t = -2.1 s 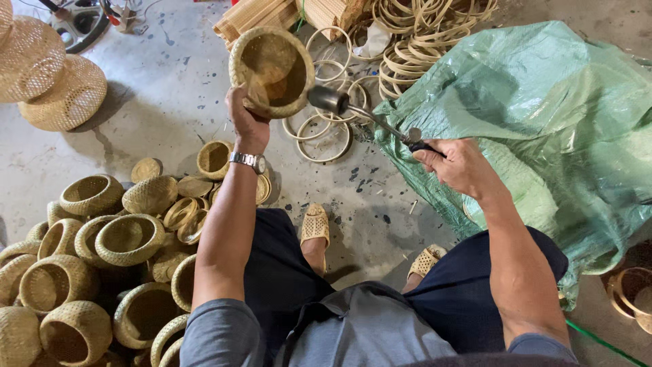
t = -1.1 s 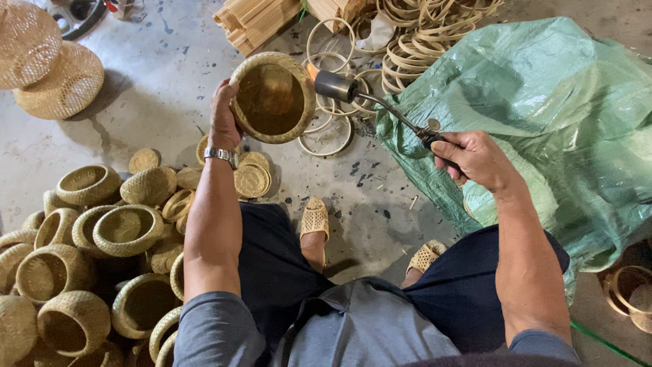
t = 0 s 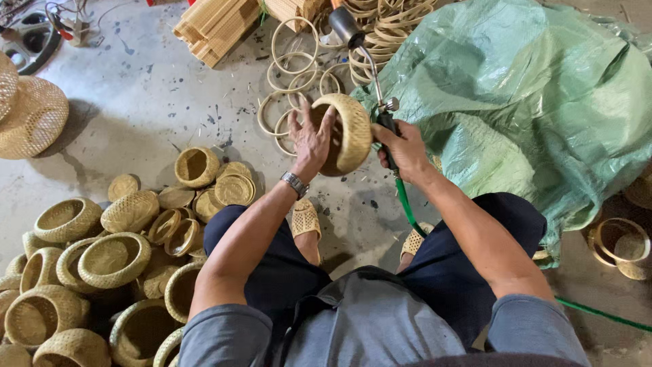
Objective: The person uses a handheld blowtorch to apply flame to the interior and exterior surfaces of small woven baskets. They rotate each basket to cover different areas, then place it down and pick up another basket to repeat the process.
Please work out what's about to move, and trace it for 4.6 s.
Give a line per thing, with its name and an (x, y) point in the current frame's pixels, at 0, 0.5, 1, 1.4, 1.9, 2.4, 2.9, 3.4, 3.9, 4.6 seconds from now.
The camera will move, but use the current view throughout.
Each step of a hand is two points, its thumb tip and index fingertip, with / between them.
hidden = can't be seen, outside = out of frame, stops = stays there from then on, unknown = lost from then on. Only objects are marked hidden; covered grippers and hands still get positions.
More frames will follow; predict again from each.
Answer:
handheld gas blowtorch: (376, 82) (359, 83) (350, 108) (344, 109) (346, 106) (350, 104) (336, 121) (337, 113) (346, 105) (336, 102)
small round woven basket: (340, 135) (322, 116) (251, 91) (246, 90) (235, 89) (230, 81) (222, 73) (228, 76) (246, 86) (258, 87)
left hand: (330, 114)/(304, 101) (314, 120)/(314, 116) (220, 84)/(230, 93) (203, 83)/(212, 90) (182, 85)/(200, 78) (180, 88)/(195, 73) (181, 91)/(197, 71) (180, 86)/(198, 72) (200, 79)/(215, 86) (237, 89)/(247, 80)
right hand: (376, 128)/(376, 135) (383, 130)/(386, 141) (398, 141)/(396, 143) (395, 141)/(392, 137) (394, 140)/(394, 143) (394, 140)/(392, 140) (383, 149)/(383, 146) (386, 145)/(387, 148) (390, 141)/(386, 134) (383, 138)/(382, 133)

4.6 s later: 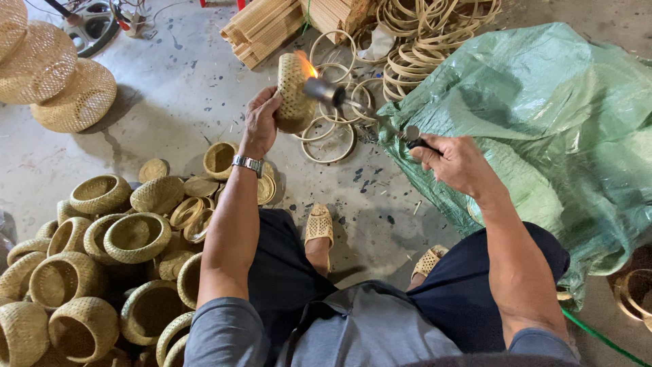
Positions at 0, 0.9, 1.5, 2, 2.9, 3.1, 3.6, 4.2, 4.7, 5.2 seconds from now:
handheld gas blowtorch: (371, 114) (372, 129) (394, 116) (383, 115) (373, 124) (382, 129) (381, 128) (382, 98) (402, 63) (397, 62)
small round woven basket: (296, 93) (274, 81) (280, 89) (289, 107) (298, 94) (290, 95) (274, 82) (286, 103) (374, 128) (383, 136)
left hand: (277, 93)/(286, 85) (235, 94)/(246, 80) (235, 85)/(244, 77) (259, 92)/(270, 87) (257, 82)/(269, 78) (248, 82)/(259, 80) (237, 82)/(248, 72) (306, 121)/(305, 108) (379, 174)/(379, 172) (367, 142)/(349, 95)
right hand: (414, 153)/(412, 149) (415, 160)/(413, 151) (441, 148)/(439, 156) (433, 147)/(436, 162) (429, 151)/(427, 158) (438, 152)/(431, 147) (433, 153)/(428, 153) (425, 135)/(427, 136) (397, 127)/(422, 113) (412, 125)/(431, 118)

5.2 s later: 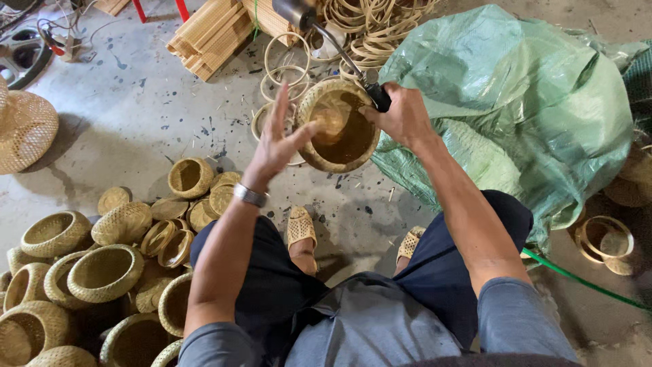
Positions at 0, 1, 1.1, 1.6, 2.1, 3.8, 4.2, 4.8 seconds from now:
handheld gas blowtorch: (339, 51) (345, 90) (343, 95) (342, 88) (325, 100) hidden hidden (384, 77)
small round woven basket: (337, 125) (260, 69) (262, 68) (262, 63) (258, 75) (182, 298) (90, 291) (105, 305)
left hand: (320, 133)/(296, 88) (281, 107)/(210, 67) (283, 109)/(214, 66) (283, 116)/(209, 63) (239, 110)/(197, 58) (180, 329)/(179, 323) (105, 290)/(50, 315) (164, 235)/(128, 217)
right hand: (363, 111)/(381, 102) (382, 125)/(399, 120) (381, 123)/(396, 116) (381, 117)/(387, 113) (382, 124)/(382, 126) unknown

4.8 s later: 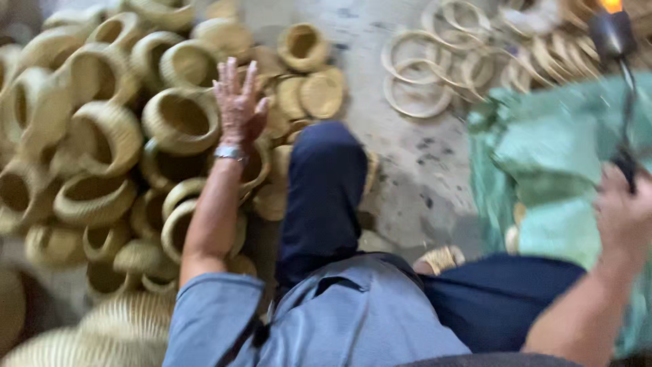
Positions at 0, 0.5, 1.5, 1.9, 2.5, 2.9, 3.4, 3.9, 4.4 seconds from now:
handheld gas blowtorch: (629, 107) outside outside outside outside outside outside outside (574, 84)
small round woven basket: hidden hidden hidden hidden (486, 186) (555, 164) (570, 127) (543, 55) outside
left hand: (269, 101)/(253, 61) (442, 105)/(453, 84) (522, 131)/(518, 127) (499, 171)/(497, 167) (462, 204)/(472, 202) (510, 186)/(517, 184) (512, 142)/(555, 65) (508, 56)/(505, 35) outside
right hand: (610, 175)/(606, 182) outside outside outside (649, 197)/outside (606, 164)/(624, 184) (614, 139)/(608, 163) (624, 147)/(603, 156) (577, 157)/(570, 168)

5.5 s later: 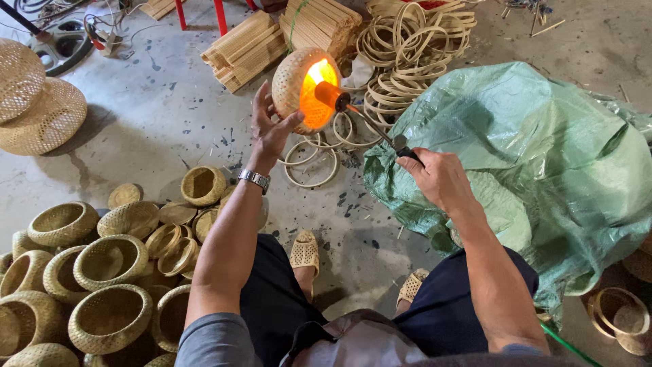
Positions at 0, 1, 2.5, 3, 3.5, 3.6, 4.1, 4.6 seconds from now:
handheld gas blowtorch: (372, 124) (374, 124) (396, 106) (427, 94) (365, 133) (367, 125) (390, 112) (392, 127)
small round woven basket: (307, 91) (309, 96) (388, 174) (326, 100) (306, 83) (305, 83) (292, 88) (277, 129)
left hand: (302, 115)/(268, 83) (293, 109)/(269, 89) (353, 142)/(364, 145) (308, 111)/(306, 107) (306, 116)/(264, 69) (306, 116)/(261, 68) (289, 118)/(247, 69) (242, 131)/(244, 91)
right hand: (399, 160)/(409, 163) (400, 162)/(407, 161) (419, 159)/(432, 149) (436, 148)/(439, 146) (401, 163)/(402, 153) (402, 161)/(403, 151) (427, 156)/(426, 145) (448, 161)/(440, 163)

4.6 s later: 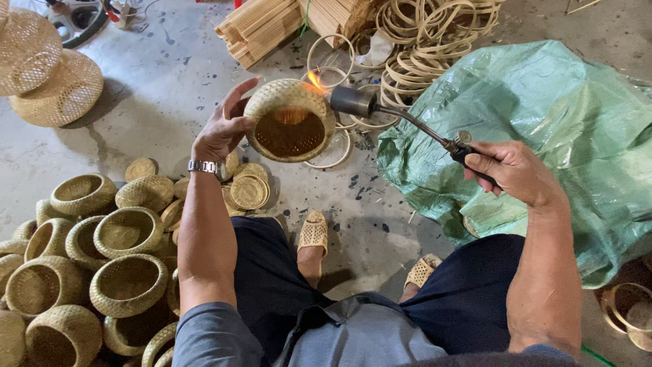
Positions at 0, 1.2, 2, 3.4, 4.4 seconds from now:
handheld gas blowtorch: (410, 120) (390, 119) (472, 79) (395, 114) (396, 114)
small round woven basket: (289, 120) (314, 96) (406, 139) (311, 69) (286, 69)
left hand: (253, 123)/(257, 80) (283, 106)/(277, 80) (356, 130)/(365, 116) (311, 109)/(265, 56) (259, 88)/(235, 65)
right hand: (468, 158)/(460, 160) (437, 158)/(431, 154) (443, 138)/(452, 144) (425, 159)/(427, 157) (433, 153)/(432, 160)

